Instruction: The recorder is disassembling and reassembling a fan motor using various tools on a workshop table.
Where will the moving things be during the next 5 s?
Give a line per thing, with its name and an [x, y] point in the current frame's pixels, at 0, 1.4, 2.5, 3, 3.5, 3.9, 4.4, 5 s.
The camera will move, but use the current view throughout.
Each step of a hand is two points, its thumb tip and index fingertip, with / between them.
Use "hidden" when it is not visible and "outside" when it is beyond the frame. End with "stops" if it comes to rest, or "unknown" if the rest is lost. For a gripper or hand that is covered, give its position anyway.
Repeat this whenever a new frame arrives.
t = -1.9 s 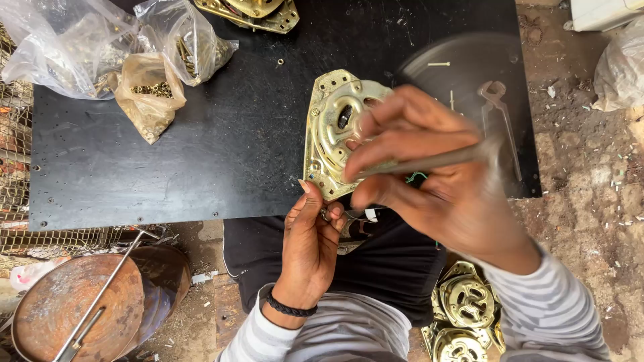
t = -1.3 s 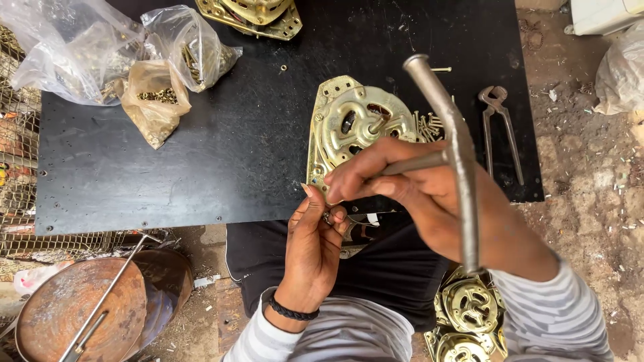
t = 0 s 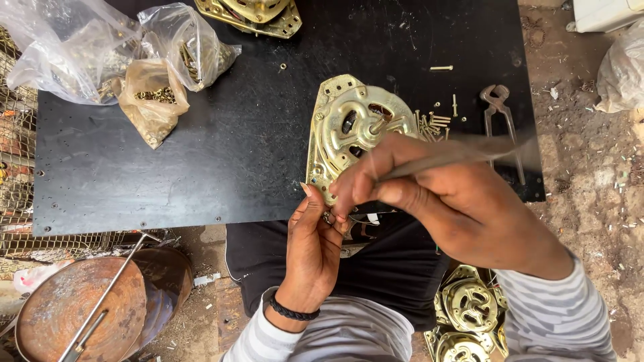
brass-coloured fan motor with wires: [360, 135] [365, 143] [354, 144] stops
T-handle socket wrench: [428, 163] [525, 149] [457, 151] [443, 126] [429, 146] [425, 144] [407, 185] [419, 163]
left hand: [309, 191]/[328, 195] [270, 190]/[291, 194] [323, 192]/[331, 184] [313, 195]/[328, 184] [322, 193]/[334, 189] [321, 197]/[327, 192] [322, 197]/[326, 186] [321, 197]/[326, 183]
right hand: [371, 195]/[365, 209] [464, 168]/[446, 161] [396, 173]/[385, 163] [392, 160]/[365, 160] [380, 167]/[369, 177] [378, 165]/[367, 178] [352, 197]/[343, 189] [357, 186]/[350, 193]

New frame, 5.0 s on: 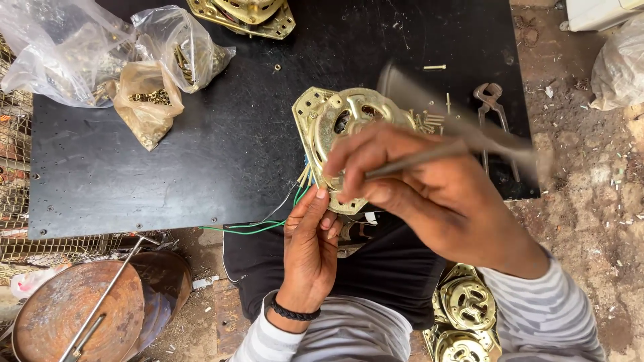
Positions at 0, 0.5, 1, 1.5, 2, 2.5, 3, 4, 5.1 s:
T-handle socket wrench: [413, 161] [417, 153] [400, 167] [381, 160] [401, 183] [405, 156] [531, 109] [449, 141] [448, 143]
left hand: [319, 197]/[324, 183] [319, 197]/[325, 183] [320, 198]/[324, 182] [318, 198]/[325, 185] [316, 198]/[325, 184] [328, 202]/[329, 182] [263, 115]/[277, 116] [325, 192]/[335, 189] [324, 189]/[333, 183]
right hand: [353, 184]/[346, 191] [374, 173]/[353, 183] [367, 183]/[347, 188] [346, 182]/[353, 168] [346, 188]/[350, 170] [365, 174]/[355, 173] [485, 127]/[465, 129] [417, 158]/[407, 146] [393, 168]/[386, 160]

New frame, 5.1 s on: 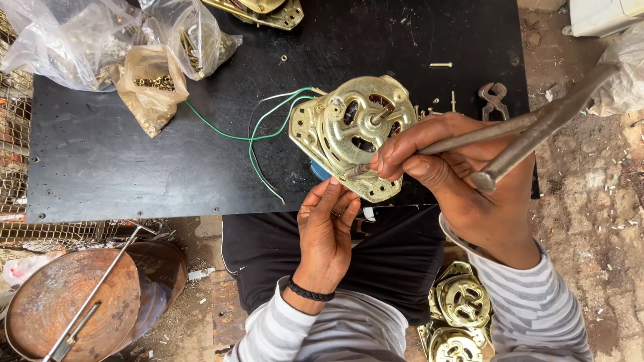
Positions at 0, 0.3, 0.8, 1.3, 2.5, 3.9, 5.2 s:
T-handle socket wrench: [468, 138] [465, 117] [450, 136] [436, 159] [424, 173] [449, 193] [455, 194]
left hand: [330, 183]/[339, 178] [324, 179]/[341, 178] [326, 171]/[340, 183] stops
right hand: [411, 161]/[402, 154] [413, 145]/[394, 140] [400, 162]/[390, 173] [370, 169]/[375, 152] [365, 176]/[373, 146] [389, 178]/[376, 189] [419, 191]/[396, 195]

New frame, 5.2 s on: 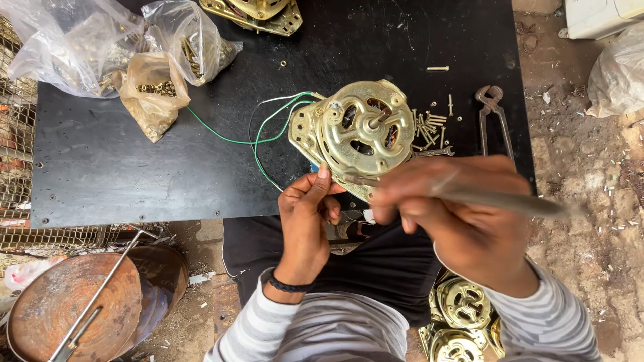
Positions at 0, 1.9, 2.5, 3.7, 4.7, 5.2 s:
brass-coloured fan motor with wires: [354, 136] [317, 42] [345, 162] [350, 142] [353, 135] [357, 140]
T-handle socket wrench: [443, 191] [372, 94] [435, 183] [440, 205] [407, 214] [421, 212]
left hand: [319, 170]/[334, 185] [343, 1]/[308, 4] [326, 123]/[319, 166] [361, 178]/[337, 129] [367, 164]/[338, 127] [370, 166]/[344, 133]
right hand: [407, 189]/[386, 194] [352, 87]/[350, 84] [384, 144]/[381, 145] [570, 248]/[540, 287] [452, 257]/[447, 238] [474, 256]/[461, 240]

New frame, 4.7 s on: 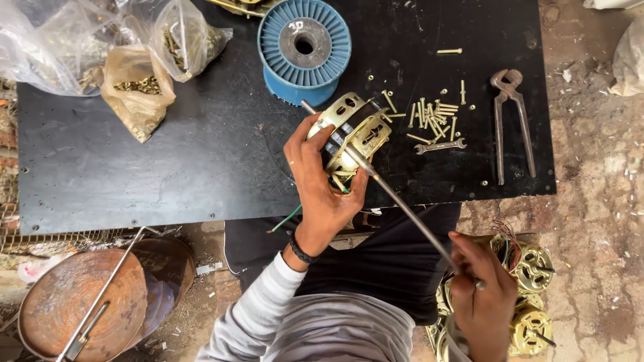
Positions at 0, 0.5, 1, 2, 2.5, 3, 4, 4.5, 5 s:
T-handle socket wrench: [411, 215] [426, 211] [428, 205] [422, 213] [416, 209] [412, 209] [421, 207] [423, 212] [433, 193]
left hand: [366, 167]/[331, 128] [368, 169]/[338, 134] [368, 170]/[333, 135] [369, 171]/[337, 133] [383, 340]/[339, 306] outside/[343, 319] [368, 169]/[334, 130] [365, 175]/[337, 137] [363, 157]/[333, 117]
right hand: [458, 264]/[454, 241] [482, 261]/[469, 243] [484, 264]/[502, 248] [498, 268]/[475, 262] [492, 268]/[460, 266] [485, 269]/[451, 276] [488, 263]/[489, 243] [473, 281]/[496, 257] [534, 248]/[553, 217]

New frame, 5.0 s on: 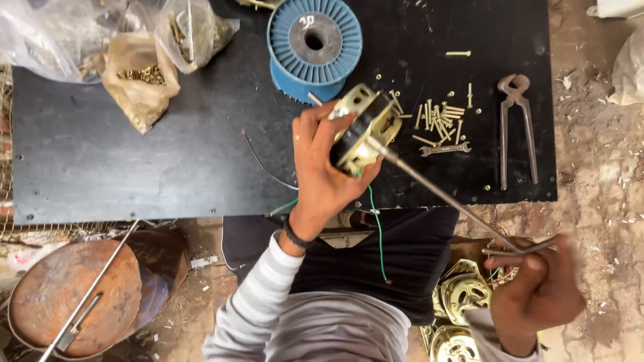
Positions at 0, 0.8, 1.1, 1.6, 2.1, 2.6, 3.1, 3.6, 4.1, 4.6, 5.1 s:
brass-coloured fan motor with wires: [362, 131] [368, 141] [366, 140] [370, 135] [359, 144] [368, 137] [371, 135] [367, 138] [353, 158] [357, 151] [353, 156]
T-handle socket wrench: [443, 196] [426, 205] [430, 212] [433, 185] [414, 205] [418, 211] [423, 212] [457, 225] [463, 232] [410, 217] [409, 207]
left hand: [377, 156]/[351, 115] [379, 172]/[356, 133] [381, 169]/[358, 132] [383, 161]/[372, 106] [370, 174]/[356, 120] [378, 174]/[364, 122] [363, 200]/[335, 117] [377, 176]/[330, 123] [357, 174]/[352, 111] [369, 169]/[350, 123] [368, 174]/[352, 128]
right hand: [541, 255]/[562, 226] [458, 239]/[460, 230] [449, 243]/[443, 245] [472, 228]/[466, 212] [451, 244]/[454, 236] [448, 239]/[449, 235] [448, 247]/[445, 238] [466, 267]/[462, 256] [469, 280]/[473, 259] [432, 260]/[438, 242] [445, 250]/[450, 232]

